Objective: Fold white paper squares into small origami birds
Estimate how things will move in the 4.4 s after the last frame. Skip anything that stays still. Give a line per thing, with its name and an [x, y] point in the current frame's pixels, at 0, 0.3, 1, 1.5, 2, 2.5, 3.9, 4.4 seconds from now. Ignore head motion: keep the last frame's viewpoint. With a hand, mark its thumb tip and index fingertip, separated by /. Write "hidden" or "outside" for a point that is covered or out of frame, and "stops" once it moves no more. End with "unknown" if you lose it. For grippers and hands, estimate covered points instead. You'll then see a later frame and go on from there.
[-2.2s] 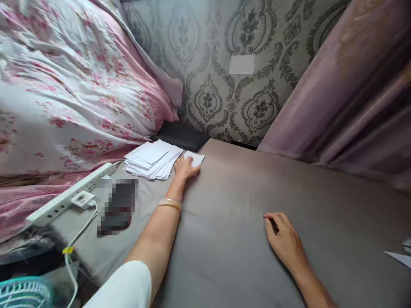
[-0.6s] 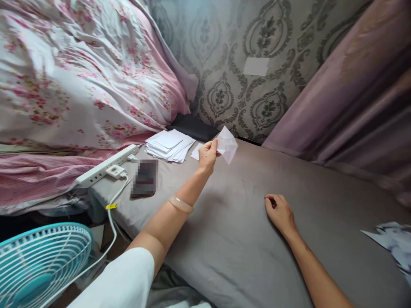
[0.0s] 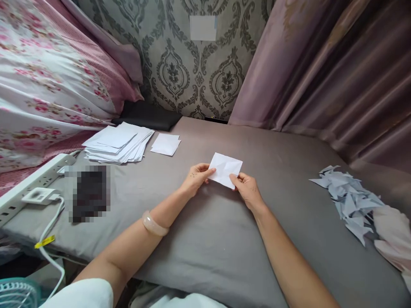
left hand: [218, 170]/[215, 170] [213, 173]/[213, 178] [214, 174]/[216, 177] [213, 183]/[212, 179] [210, 175]/[207, 179] [209, 175]/[206, 178] [212, 180]/[207, 185] [216, 172]/[216, 174]
right hand: [229, 174]/[229, 178] [236, 175]/[236, 170] [235, 183]/[228, 177] [232, 181]/[229, 179] [231, 177]/[232, 181] [230, 177]/[233, 182] [238, 186]/[228, 182] [242, 177]/[237, 173]

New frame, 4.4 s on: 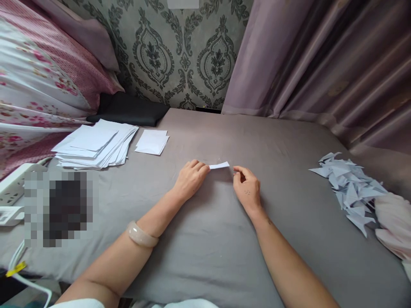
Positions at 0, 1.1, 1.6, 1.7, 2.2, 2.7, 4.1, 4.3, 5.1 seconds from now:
small white paper square: [218, 167] [220, 179] [220, 176] [220, 176] [219, 176] [219, 177] [216, 188] [216, 188] [220, 181]
left hand: [209, 171]/[209, 173] [209, 184]/[215, 184] [214, 178]/[212, 182] [214, 178]/[211, 182] [213, 180]/[210, 181] [211, 188]/[216, 184] [212, 185]/[215, 177] [216, 184]/[215, 174] [216, 177]/[214, 177]
right hand: [238, 174]/[232, 169] [234, 188]/[223, 185] [223, 180]/[227, 187] [223, 180]/[228, 186] [222, 180]/[227, 186] [224, 179]/[228, 182] [215, 190]/[219, 184] [213, 189]/[218, 185] [224, 179]/[219, 177]

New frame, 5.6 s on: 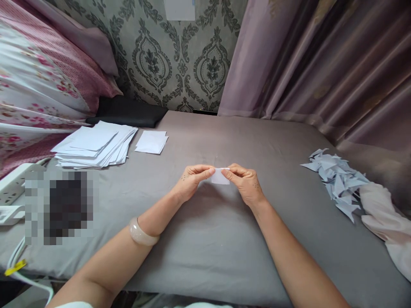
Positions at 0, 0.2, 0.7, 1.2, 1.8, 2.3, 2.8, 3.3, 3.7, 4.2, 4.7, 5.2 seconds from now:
left hand: [215, 171]/[216, 173] [216, 170]/[217, 173] [216, 168]/[211, 181] [223, 178]/[219, 185] [217, 174]/[212, 178] [210, 176]/[210, 180] [208, 184]/[214, 182] [211, 179]/[212, 183] [212, 183]/[212, 182] [212, 184]/[210, 182] [212, 181]/[211, 181] [211, 174]/[209, 178]
right hand: [223, 172]/[222, 176] [225, 170]/[225, 176] [222, 172]/[222, 178] [224, 169]/[224, 175] [220, 173]/[218, 175] [223, 177]/[222, 173] [227, 182]/[217, 180] [223, 184]/[219, 181] [229, 187]/[220, 179] [229, 184]/[220, 180] [223, 181]/[219, 181] [222, 175]/[223, 180]

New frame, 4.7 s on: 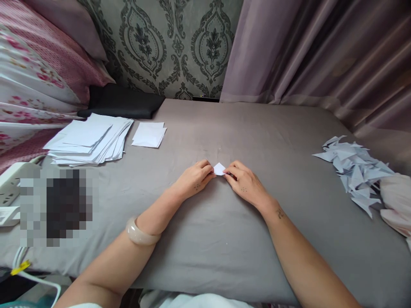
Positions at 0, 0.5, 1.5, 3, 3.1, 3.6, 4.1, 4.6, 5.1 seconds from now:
left hand: [216, 176]/[214, 176] [214, 168]/[212, 172] [215, 168]/[209, 173] [209, 170]/[210, 169] [208, 172]/[214, 174] [211, 176]/[213, 176] [215, 173]/[217, 169] [214, 169]/[218, 170] [220, 172]/[222, 171]
right hand: [227, 175]/[223, 175] [226, 169]/[226, 174] [226, 168]/[228, 172] [217, 185]/[213, 175] [218, 184]/[214, 176] [231, 181]/[227, 183] [233, 171]/[227, 166] [231, 167]/[228, 164] [227, 169]/[226, 167]

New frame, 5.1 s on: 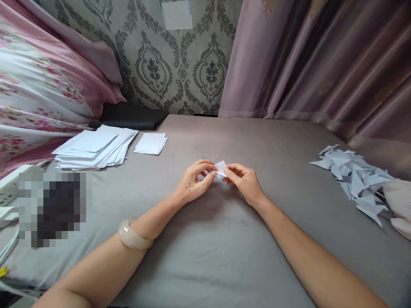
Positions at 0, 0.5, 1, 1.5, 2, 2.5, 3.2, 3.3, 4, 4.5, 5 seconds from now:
small white paper square: [221, 169] [219, 166] [217, 168] [216, 167] [210, 170] [213, 170] [216, 172] [219, 174] [216, 178] [214, 179] [210, 179]
left hand: [215, 174]/[218, 173] [216, 175]/[219, 165] [212, 165]/[212, 167] [210, 164]/[212, 163] [211, 161]/[211, 162] [215, 165]/[216, 167] [215, 165]/[217, 163] [218, 167]/[222, 164] [215, 168]/[215, 169] [208, 176]/[202, 162] [205, 173]/[201, 161]
right hand: [223, 170]/[222, 170] [227, 167]/[221, 166] [218, 175]/[219, 167] [222, 173]/[228, 160] [220, 174]/[212, 175] [220, 171]/[215, 170] [223, 172]/[220, 173] [223, 173]/[221, 171] [222, 171]/[225, 166] [228, 173]/[224, 160] [219, 185]/[214, 186]

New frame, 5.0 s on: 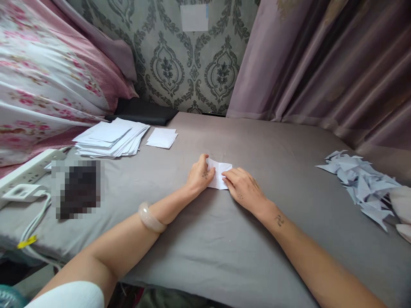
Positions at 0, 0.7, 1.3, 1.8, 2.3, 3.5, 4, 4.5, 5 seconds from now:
left hand: [214, 168]/[210, 157] [203, 166]/[206, 164] [217, 188]/[211, 177] [216, 185]/[217, 184] [219, 176]/[216, 180] [223, 176]/[218, 177] [221, 175]/[218, 177] [220, 175]/[216, 175] [212, 176]/[214, 178]
right hand: [228, 180]/[222, 181] [231, 182]/[222, 180] [234, 183]/[230, 184] [238, 186]/[226, 183] [233, 182]/[230, 185] [240, 182]/[238, 183] [237, 182]/[224, 181] [226, 186]/[220, 179] [225, 186]/[220, 178]

